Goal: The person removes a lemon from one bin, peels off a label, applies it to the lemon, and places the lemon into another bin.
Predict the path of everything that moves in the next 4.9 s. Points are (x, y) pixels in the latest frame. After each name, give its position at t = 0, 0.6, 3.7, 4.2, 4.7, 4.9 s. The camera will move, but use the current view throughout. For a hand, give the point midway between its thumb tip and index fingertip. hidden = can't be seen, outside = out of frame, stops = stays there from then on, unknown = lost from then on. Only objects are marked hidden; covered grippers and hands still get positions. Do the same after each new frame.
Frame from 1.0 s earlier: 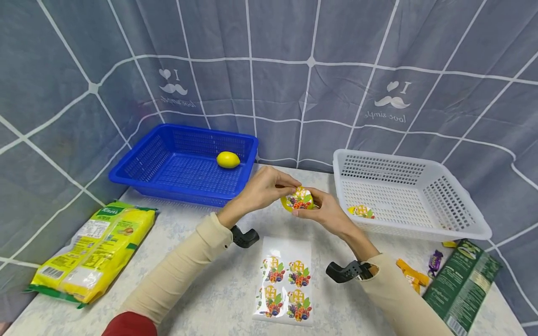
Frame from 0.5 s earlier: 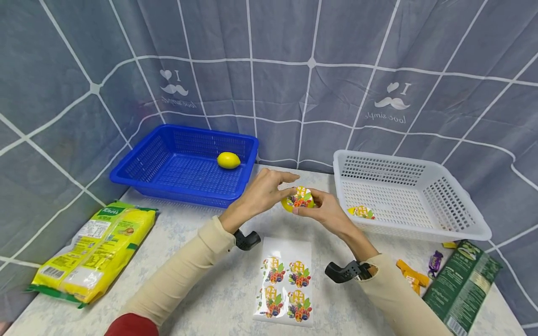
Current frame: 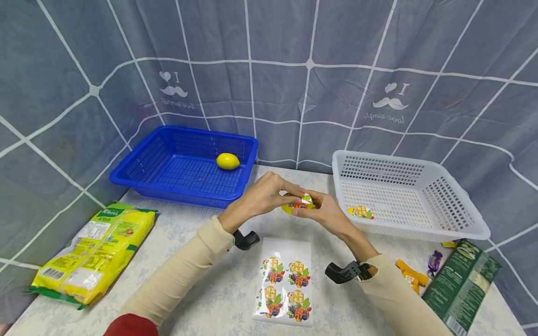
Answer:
yellow lemon: (297, 203) (300, 204) (359, 198) (356, 196) stops
left hand: (300, 199) (302, 201) (362, 195) (358, 189) (326, 169) (300, 153)

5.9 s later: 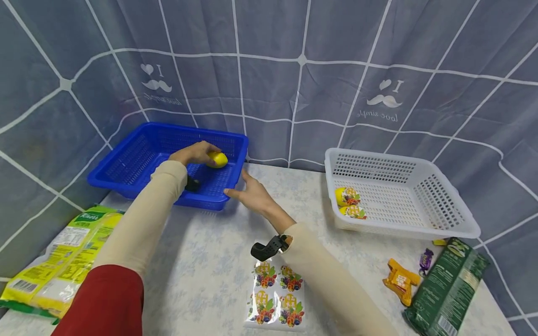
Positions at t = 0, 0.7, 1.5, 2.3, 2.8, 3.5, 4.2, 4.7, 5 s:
yellow lemon: (217, 160) (215, 167) (219, 147) (286, 193) (289, 207) (290, 211) (288, 216) stops
sheet of fruit stickers: (277, 287) (277, 287) (277, 287) (277, 287) (277, 287) (277, 287) (276, 292) (278, 277) (285, 249)
colorful fruit sticker: (265, 274) (265, 274) (265, 274) (265, 274) (265, 274) (265, 274) (264, 284) (264, 265) (271, 235)
left hand: (215, 158) (212, 165) (219, 148) (284, 193) (285, 209) (285, 209) (289, 201) (290, 202) (285, 207)
right hand: (232, 176) (231, 179) (258, 183) (287, 189) (287, 206) (300, 208) (283, 256) (286, 248) (300, 233)

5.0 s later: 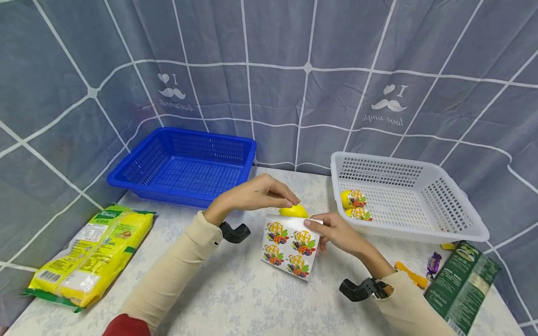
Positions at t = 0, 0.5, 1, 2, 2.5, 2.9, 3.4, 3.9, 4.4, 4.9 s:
yellow lemon: (293, 212) (293, 212) (293, 212) (293, 212) (293, 212) (292, 216) (288, 220) (290, 224) stops
sheet of fruit stickers: (290, 246) (296, 240) (306, 235) (288, 269) (286, 273) stops
colorful fruit sticker: (277, 233) (283, 223) (293, 218) (293, 215) (292, 215) (291, 213) (291, 216) stops
right hand: (305, 232) (305, 213) (312, 204) (297, 243) (299, 216) (287, 213) (283, 219) (283, 222) stops

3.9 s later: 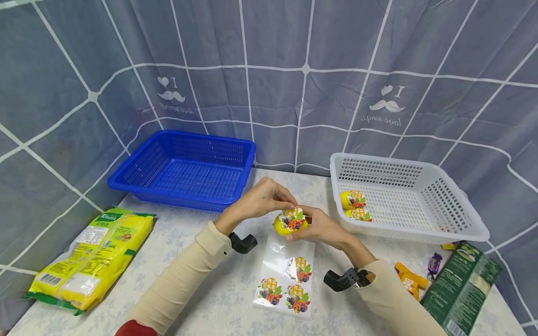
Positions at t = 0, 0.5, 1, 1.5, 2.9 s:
yellow lemon: (289, 224) (291, 224) (292, 226) (293, 224) (311, 212)
colorful fruit sticker: (293, 219) (294, 219) (293, 220) (295, 219) (310, 207)
left hand: (293, 208) (293, 207) (293, 209) (296, 207) (311, 209)
right hand: (283, 223) (285, 226) (286, 226) (288, 221) (322, 212)

